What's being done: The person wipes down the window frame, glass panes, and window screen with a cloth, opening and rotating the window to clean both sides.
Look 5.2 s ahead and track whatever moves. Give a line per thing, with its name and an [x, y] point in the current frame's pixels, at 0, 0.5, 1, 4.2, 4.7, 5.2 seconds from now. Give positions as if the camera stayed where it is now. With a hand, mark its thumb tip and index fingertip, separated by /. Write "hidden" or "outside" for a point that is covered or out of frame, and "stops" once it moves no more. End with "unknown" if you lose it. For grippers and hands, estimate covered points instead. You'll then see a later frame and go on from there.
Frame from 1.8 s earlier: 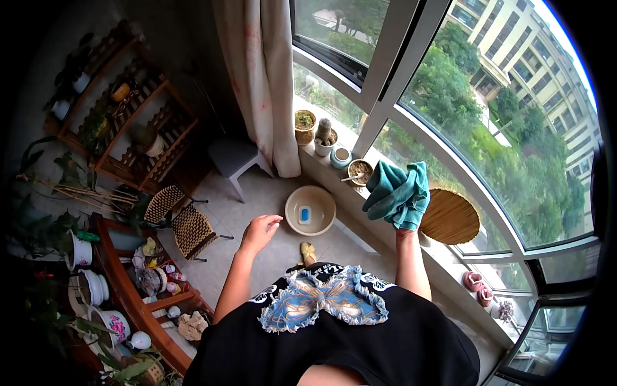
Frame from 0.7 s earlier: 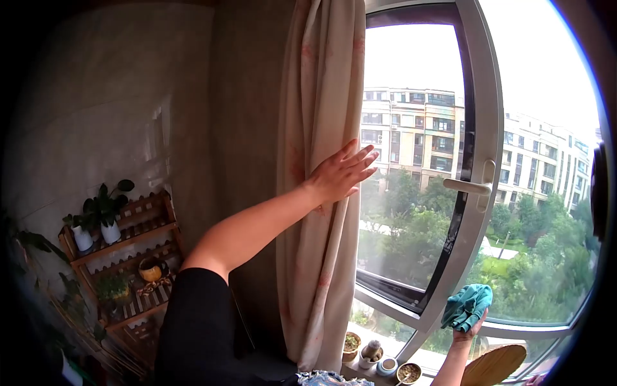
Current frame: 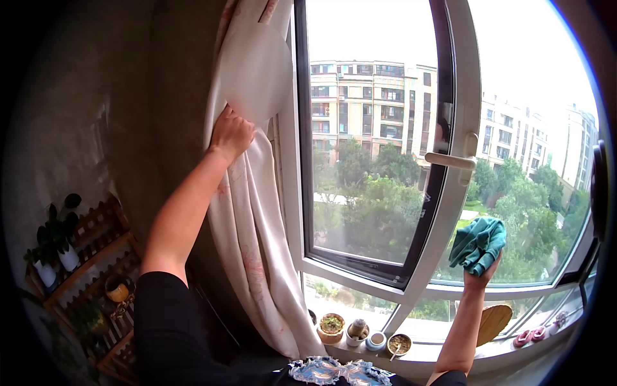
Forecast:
teal cleaning cloth: [477, 244] [505, 156] [408, 23] hidden hidden hidden
beige curtain with pink flowers: [246, 174] [264, 184] [241, 159] hidden hidden hidden
left hand: [255, 130]/[245, 128] [286, 135]/[293, 124] [253, 99]/[255, 80] unknown
right hand: [502, 229]/[495, 228] [526, 151]/[517, 136] [376, 41]/[397, 24] unknown

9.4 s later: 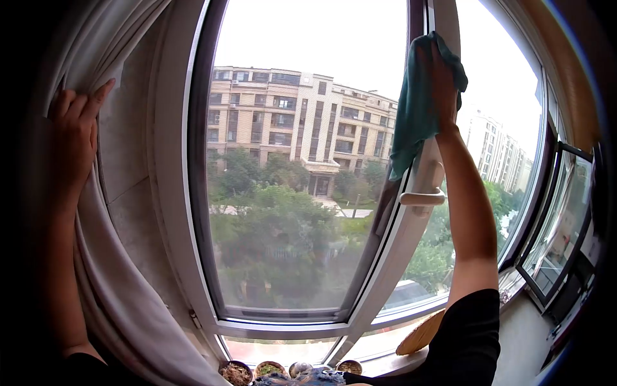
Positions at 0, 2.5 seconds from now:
teal cleaning cloth: [422, 95] [218, 323]
beige curtain with pink flowers: [96, 212] [133, 322]
left hand: [88, 110]/[108, 79] [78, 100]/[91, 75]
right hand: [418, 71]/[423, 45] [209, 322]/[199, 309]

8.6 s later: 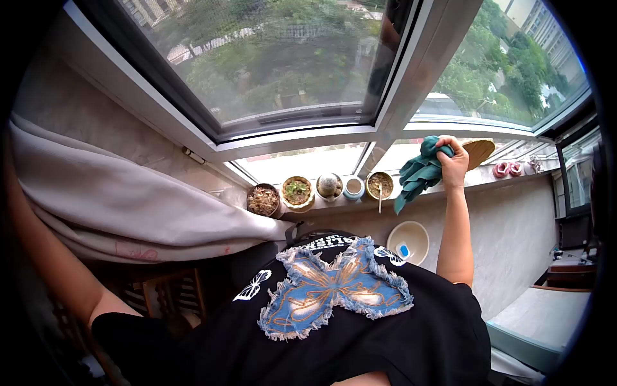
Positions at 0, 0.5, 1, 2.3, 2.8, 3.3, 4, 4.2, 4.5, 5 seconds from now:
teal cleaning cloth: [420, 172] [429, 187] [430, 205] [346, 194] [335, 170] [400, 157] [369, 199] [392, 168] [387, 193] [376, 190]
beige curtain with pink flowers: [121, 207] [161, 179] [156, 122] stops
right hand: [438, 153]/[438, 146] [453, 185]/[440, 172] [458, 203]/[454, 176] [381, 202]/[377, 193] [382, 172]/[379, 167] [428, 165]/[405, 149] [411, 183]/[385, 186] [416, 181]/[417, 161] [422, 173]/[419, 148] [419, 172]/[396, 168]

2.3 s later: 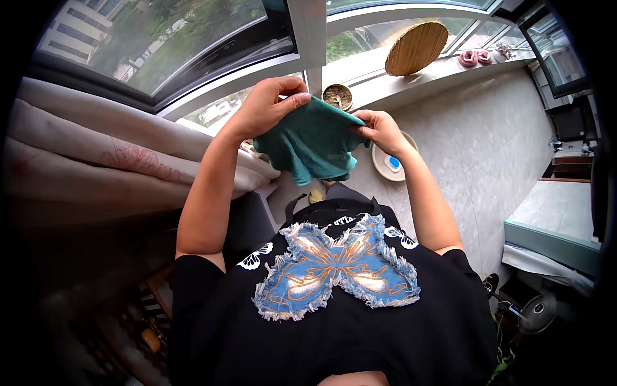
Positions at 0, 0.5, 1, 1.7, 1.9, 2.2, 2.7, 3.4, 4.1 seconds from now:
teal cleaning cloth: [310, 140] [290, 117] [355, 80] [339, 135] [348, 97] [350, 130] [339, 126] [233, 126] hidden
left hand: [312, 97]/[304, 104] [279, 89]/[275, 91] [377, 149]/[377, 139] [318, 121]/[320, 120] [323, 120]/[325, 109] [303, 110]/[317, 108] [298, 91]/[307, 87] [222, 135]/[238, 102] unknown
right hand: [355, 132]/[347, 124] [344, 100]/[339, 94] [394, 78]/[360, 68] [380, 104]/[352, 115] [383, 103]/[377, 79] [386, 94]/[373, 64] [384, 92]/[355, 94] [260, 161]/[210, 114] outside

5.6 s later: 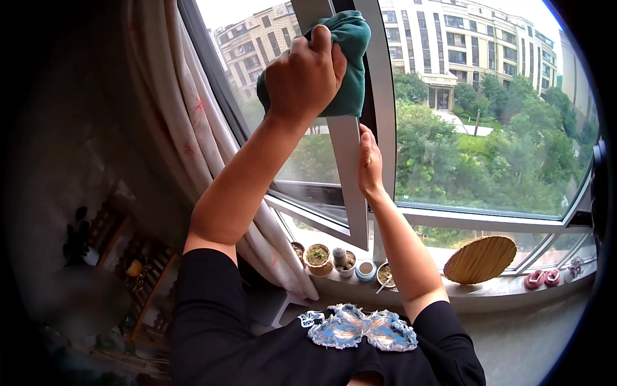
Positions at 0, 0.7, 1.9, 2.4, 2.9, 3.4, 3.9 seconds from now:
teal cleaning cloth: [333, 63] [293, 76] [323, 115] [291, 120] [298, 20] [332, 69] outside
window sash with lever handle: [280, 106] [273, 113] [263, 117] [267, 101] [283, 82] [258, 61] [279, 46]
left hand: [339, 43]/[319, 41] [279, 68]/[272, 64] [342, 140]/[335, 113] [312, 127]/[295, 111] [324, 34]/[310, 3] [352, 85]/[352, 58] outside
right hand: [366, 132]/[358, 124] [356, 143]/[351, 134] [340, 156]/[339, 137] [362, 152]/[349, 140] [378, 146]/[390, 130] [333, 52]/[344, 56] [334, 62]/[341, 59]

